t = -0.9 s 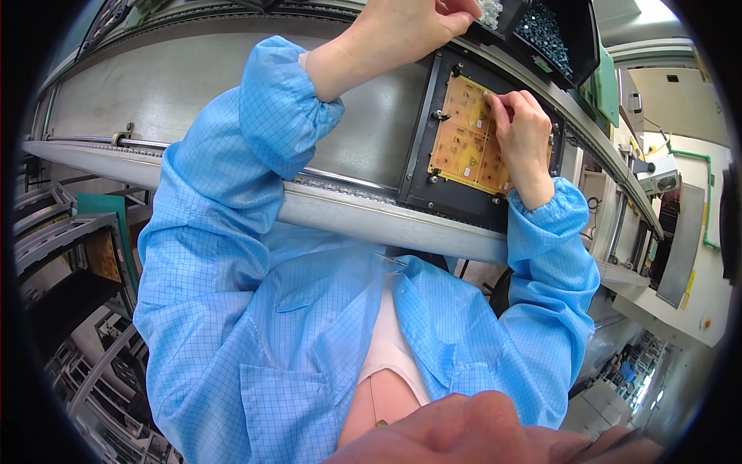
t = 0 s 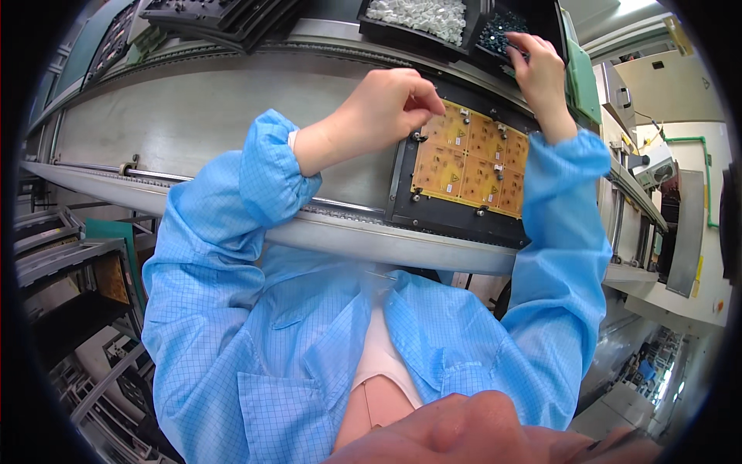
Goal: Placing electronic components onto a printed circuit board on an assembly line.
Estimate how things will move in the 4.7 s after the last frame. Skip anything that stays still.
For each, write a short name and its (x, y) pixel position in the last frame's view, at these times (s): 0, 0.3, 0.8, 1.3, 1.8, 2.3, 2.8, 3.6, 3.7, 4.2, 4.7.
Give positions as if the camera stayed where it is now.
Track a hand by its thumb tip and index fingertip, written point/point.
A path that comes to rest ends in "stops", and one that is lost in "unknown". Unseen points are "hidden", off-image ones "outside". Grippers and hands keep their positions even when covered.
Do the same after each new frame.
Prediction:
small white connector: (444, 115) (449, 135) hidden hidden hidden hidden hidden hidden hidden hidden hidden
small dark blue component: hidden hidden (496, 42) (501, 131) (471, 156) (471, 159) (475, 157) stops
left hand: (427, 112)/(437, 109) (434, 134)/(444, 132) (445, 140)/(451, 136) (446, 146)/(449, 140) (429, 140)/(429, 139) (429, 144)/(427, 138) (429, 141)/(431, 136) (427, 148)/(428, 144) stops
right hand: (510, 45)/(509, 39) (498, 38)/(493, 32) (510, 52)/(501, 46) (511, 144)/(499, 132) (478, 163)/(474, 156) (475, 161)/(481, 159) (480, 155)/(488, 158) (485, 154)/(496, 162) stops

